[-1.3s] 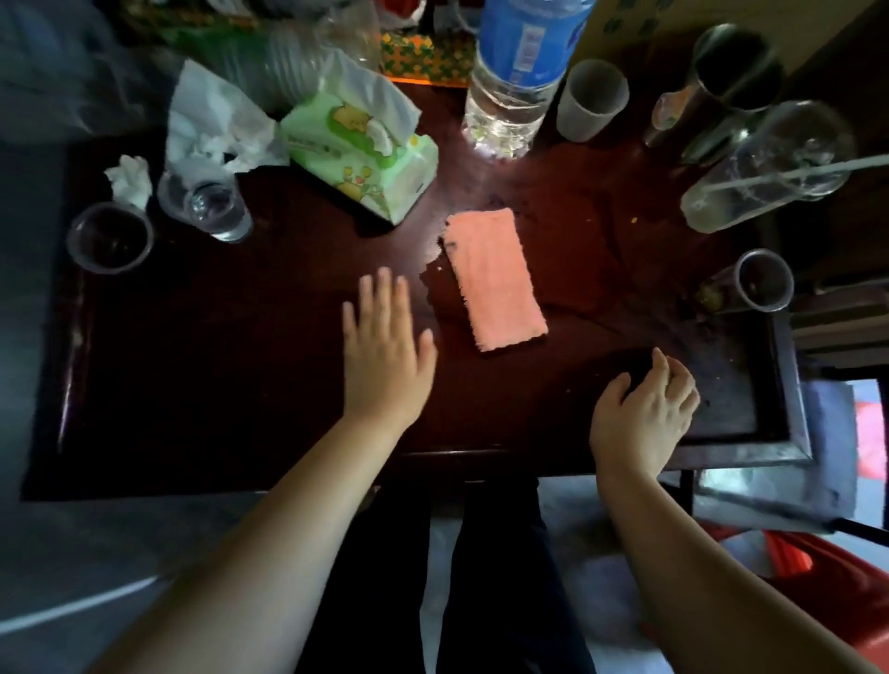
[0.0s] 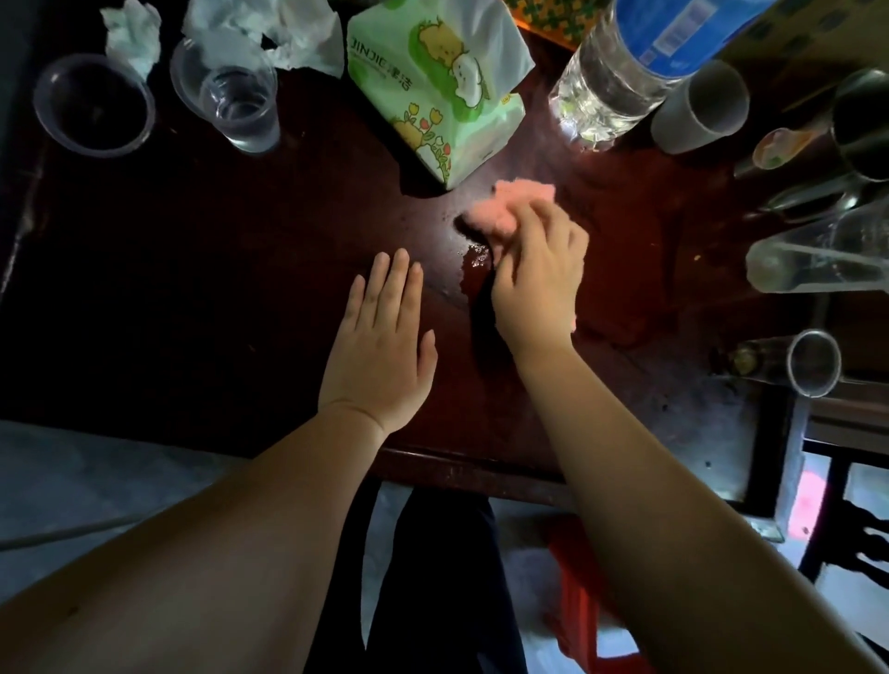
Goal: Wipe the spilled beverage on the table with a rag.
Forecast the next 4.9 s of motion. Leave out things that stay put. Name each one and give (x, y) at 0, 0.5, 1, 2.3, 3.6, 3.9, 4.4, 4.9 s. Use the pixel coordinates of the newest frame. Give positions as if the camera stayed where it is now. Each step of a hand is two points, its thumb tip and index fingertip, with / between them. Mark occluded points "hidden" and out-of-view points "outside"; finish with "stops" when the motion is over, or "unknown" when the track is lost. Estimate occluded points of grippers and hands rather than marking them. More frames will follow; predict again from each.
pink rag: (520, 243) (641, 268) (544, 332) (535, 319) (724, 255) (638, 343) (574, 375) (336, 349)
left hand: (429, 327)/(408, 262) (428, 325)/(407, 262) (427, 326)/(408, 265) (427, 330)/(408, 267) (692, 279)/(699, 263) (603, 370)/(610, 359) (527, 381)/(565, 366) (340, 353)/(372, 327)
right hand: (513, 248)/(512, 207) (635, 294)/(633, 254) (559, 357)/(532, 321) (532, 342)/(508, 305) (674, 420)/(680, 402) (668, 420)/(680, 404) (624, 431)/(640, 399) (418, 382)/(400, 337)

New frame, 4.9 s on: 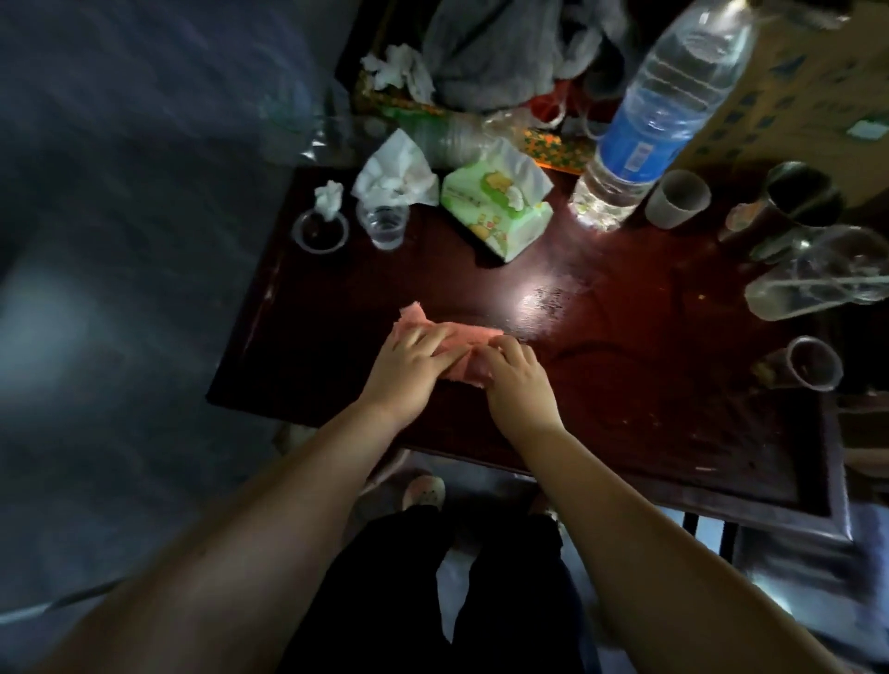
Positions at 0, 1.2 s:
pink rag: (447, 345) (285, 422)
left hand: (441, 364)/(460, 351) (424, 170)/(428, 135)
right hand: (494, 386)/(480, 355) (524, 223)/(543, 158)

